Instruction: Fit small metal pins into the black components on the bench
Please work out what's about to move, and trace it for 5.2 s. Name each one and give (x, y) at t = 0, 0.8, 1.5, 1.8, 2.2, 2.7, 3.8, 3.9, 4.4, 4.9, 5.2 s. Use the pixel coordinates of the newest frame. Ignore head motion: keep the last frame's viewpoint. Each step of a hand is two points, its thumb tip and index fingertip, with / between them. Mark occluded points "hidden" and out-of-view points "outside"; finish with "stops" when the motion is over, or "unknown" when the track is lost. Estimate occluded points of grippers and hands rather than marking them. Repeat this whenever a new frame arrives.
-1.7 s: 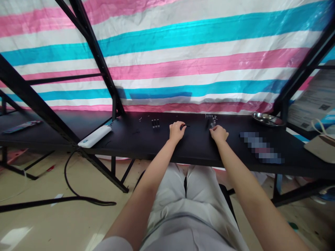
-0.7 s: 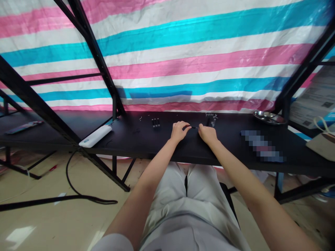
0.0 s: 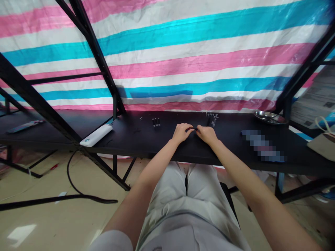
black cylindrical component: (193, 129) (182, 121) (163, 121) stops
black cylindrical component: hidden hidden hidden hidden hidden hidden (209, 121) (208, 121) (190, 124) (186, 125) (187, 125)
left hand: (194, 130)/(193, 128) (179, 119)/(183, 121) (163, 118)/(164, 120) (160, 118)/(163, 120) (160, 118)/(163, 120) (160, 119)/(164, 120) (208, 125)/(212, 119) (208, 125)/(210, 121) (191, 125)/(191, 124) (186, 125)/(187, 124) (187, 126)/(188, 124)

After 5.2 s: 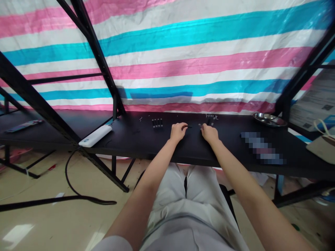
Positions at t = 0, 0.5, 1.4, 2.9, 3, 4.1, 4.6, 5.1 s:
black cylindrical component: (187, 127) (190, 127) (192, 128) (165, 122) stops
left hand: (187, 128)/(188, 126) (189, 128)/(189, 126) (191, 129)/(192, 128) (163, 119)/(166, 120) (163, 119)/(166, 120) (184, 128)/(190, 122) (182, 129)/(186, 128) (182, 130)/(186, 128)
right hand: (202, 129)/(203, 129) (199, 129)/(200, 129) (196, 131)/(197, 130) (193, 130)/(193, 129) (193, 130)/(193, 129) (211, 125)/(211, 127) (209, 128)/(215, 127) (205, 125)/(210, 124)

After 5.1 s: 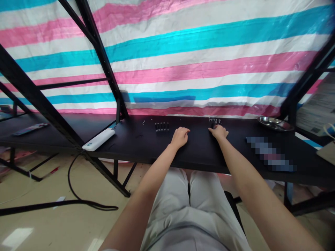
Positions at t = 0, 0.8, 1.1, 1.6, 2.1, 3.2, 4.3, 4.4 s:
black cylindrical component: (211, 126) (190, 133) (189, 131) (189, 130) (189, 130) (192, 131) (173, 126) (173, 126)
left hand: (186, 134)/(190, 132) (189, 134)/(192, 130) (187, 130)/(188, 129) (188, 129)/(188, 128) (188, 131)/(189, 129) (190, 132)/(191, 131) (171, 125)/(173, 125) (171, 125)/(173, 125)
right hand: (209, 129)/(214, 128) (191, 136)/(191, 136) (191, 134)/(192, 135) (193, 134)/(193, 135) (194, 133)/(194, 134) (193, 135)/(192, 131) stops

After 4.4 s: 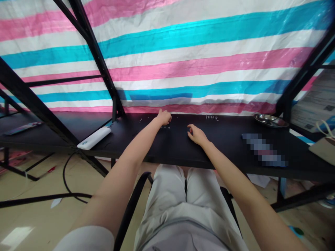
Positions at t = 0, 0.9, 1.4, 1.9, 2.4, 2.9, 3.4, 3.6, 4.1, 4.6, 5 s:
black cylindrical component: (169, 124) (174, 124) hidden hidden hidden (171, 133) (172, 132) (173, 127) (171, 125) stops
right hand: (189, 133)/(187, 128) (189, 133)/(187, 128) (189, 133)/(187, 127) (189, 133)/(187, 128) (189, 133)/(187, 128) (183, 136)/(179, 129) (176, 135)/(174, 135) (175, 131)/(175, 130) (172, 128)/(172, 128) stops

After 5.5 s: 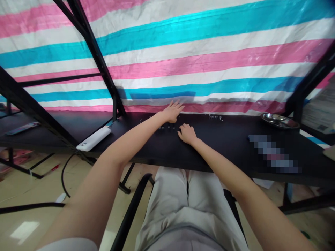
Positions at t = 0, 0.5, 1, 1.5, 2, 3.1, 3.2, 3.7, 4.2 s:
left hand: (176, 119)/(185, 108) (198, 143)/(199, 133) (196, 144)/(195, 136) unknown
right hand: (178, 131)/(180, 129) (198, 142)/(195, 135) (200, 142)/(198, 135) stops

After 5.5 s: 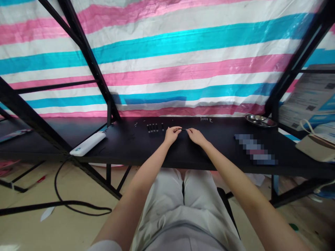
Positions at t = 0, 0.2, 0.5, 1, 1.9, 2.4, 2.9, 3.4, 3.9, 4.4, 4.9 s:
black cylindrical component: (183, 129) (183, 131) (183, 131) (184, 131) (181, 131) (183, 131) (183, 133) (200, 125) stops
left hand: (180, 131)/(182, 128) (180, 132)/(182, 129) (181, 132)/(182, 129) (182, 133)/(183, 130) (178, 130)/(180, 130) (180, 133)/(181, 131) (180, 136)/(183, 130) (179, 136)/(182, 132) (180, 136)/(183, 132) (180, 136)/(182, 132) (170, 131)/(169, 122)
right hand: (188, 131)/(186, 131) (188, 126)/(186, 130) (188, 128)/(187, 133) (187, 129)/(189, 135) (186, 133)/(184, 131) (187, 132)/(185, 131) (184, 135)/(183, 134) (200, 127)/(200, 127) (200, 128)/(200, 128) (201, 131)/(202, 130) (197, 135)/(198, 135)

